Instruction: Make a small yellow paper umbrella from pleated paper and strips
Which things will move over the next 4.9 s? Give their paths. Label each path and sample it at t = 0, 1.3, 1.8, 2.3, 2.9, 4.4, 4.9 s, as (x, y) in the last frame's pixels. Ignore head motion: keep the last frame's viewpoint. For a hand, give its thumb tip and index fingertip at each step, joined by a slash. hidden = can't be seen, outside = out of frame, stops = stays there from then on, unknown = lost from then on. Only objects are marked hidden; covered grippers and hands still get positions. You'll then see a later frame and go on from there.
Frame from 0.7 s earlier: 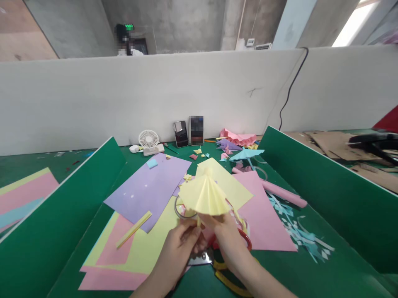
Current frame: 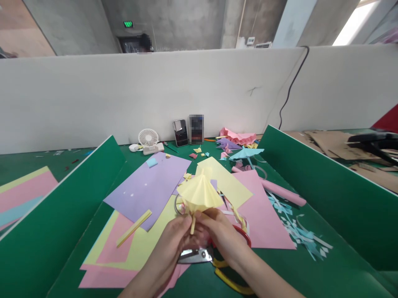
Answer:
yellow pleated paper umbrella: (199, 194) (193, 195) (186, 199) (191, 206) (195, 205) (131, 187) (137, 206)
scissors with red and yellow handles: (213, 255) (213, 255) (213, 255) (213, 255) (213, 255) (216, 246) (202, 217)
left hand: (194, 214)/(201, 228) (189, 212)/(190, 218) (185, 216)/(184, 214) (184, 227)/(179, 215) (177, 217)/(181, 211) (124, 198)/(128, 202) (135, 217)/(139, 206)
right hand: (194, 211)/(194, 218) (191, 215)/(187, 215) (193, 217)/(191, 202) (228, 188)/(222, 182) (219, 197)/(214, 196) (235, 264)/(220, 238) (202, 268)/(201, 211)

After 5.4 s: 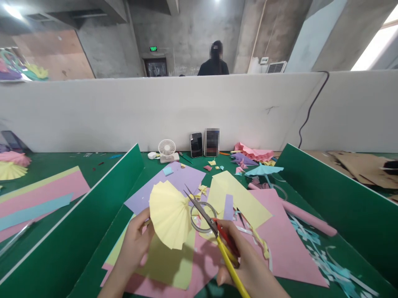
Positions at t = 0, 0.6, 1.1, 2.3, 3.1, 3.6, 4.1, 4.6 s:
yellow pleated paper umbrella: (169, 214) (172, 212) (172, 212) (173, 213) (176, 214) (178, 213) (173, 211) hidden
scissors with red and yellow handles: (216, 231) (216, 229) (216, 229) (217, 228) (216, 228) (217, 228) (222, 222) (229, 229)
left hand: (160, 219)/(166, 212) (161, 216)/(158, 230) (161, 216)/(156, 232) (161, 217)/(159, 232) (163, 217)/(163, 231) (165, 216)/(164, 228) (164, 215)/(169, 215) unknown
right hand: (210, 275)/(212, 226) (212, 266)/(214, 228) (212, 271)/(213, 225) (208, 274)/(214, 223) (216, 256)/(214, 234) (218, 242)/(218, 239) (220, 234)/(222, 236) (236, 233)/(229, 230)

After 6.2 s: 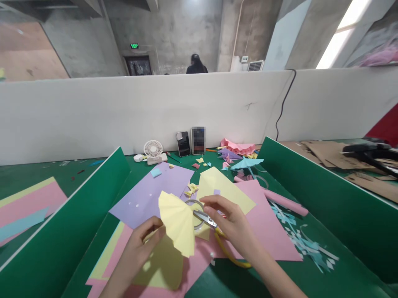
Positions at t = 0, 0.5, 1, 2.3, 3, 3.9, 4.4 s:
yellow pleated paper umbrella: (177, 223) (167, 206) (156, 198) (140, 194) (156, 181) (169, 187) (175, 188)
left hand: (164, 227)/(161, 236) (159, 218)/(158, 225) (150, 211)/(151, 217) (143, 205)/(147, 216) (158, 194)/(163, 199) (170, 199)/(172, 205) (175, 203)/(175, 208)
right hand: (205, 207)/(200, 205) (226, 227)/(220, 223) (226, 233)/(221, 222) (232, 214)/(229, 217) (191, 230)/(185, 226) (173, 213)/(177, 223) (177, 211)/(182, 221)

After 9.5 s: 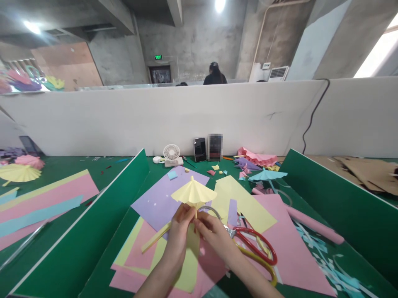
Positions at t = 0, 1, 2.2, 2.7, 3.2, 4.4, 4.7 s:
yellow pleated paper umbrella: (194, 194) (194, 194) hidden (185, 188) (177, 191) (147, 205) (147, 205)
right hand: (195, 220)/(196, 230) (195, 219)/(195, 229) (197, 218)/(194, 223) (211, 227)/(208, 231) (209, 225)/(209, 229) (217, 207)/(216, 213) (211, 216)/(209, 217)

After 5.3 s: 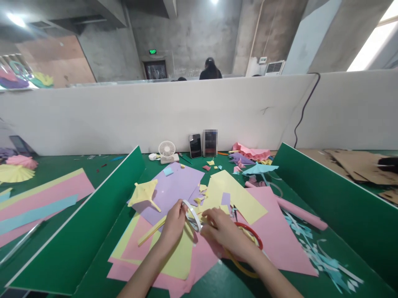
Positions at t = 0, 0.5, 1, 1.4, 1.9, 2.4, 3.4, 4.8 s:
scissors with red and yellow handles: (231, 229) (223, 221) (228, 226) stops
thin roll of white tape: (191, 215) (181, 210) (198, 221) (204, 204) (201, 204) (207, 211) (198, 207) (192, 213)
left hand: (186, 205)/(187, 212) (181, 197)/(182, 205) (194, 207)/(193, 215) (191, 203)/(199, 209) (195, 206)/(197, 218) (197, 210)/(202, 223) (204, 214)/(207, 222) (205, 217)/(207, 222)
right hand: (205, 224)/(202, 221) (215, 217)/(209, 211) (207, 212)/(201, 211) (217, 205)/(213, 206) (212, 209)/(211, 193) (212, 209)/(208, 211) (209, 214)/(203, 203) (205, 219)/(200, 206)

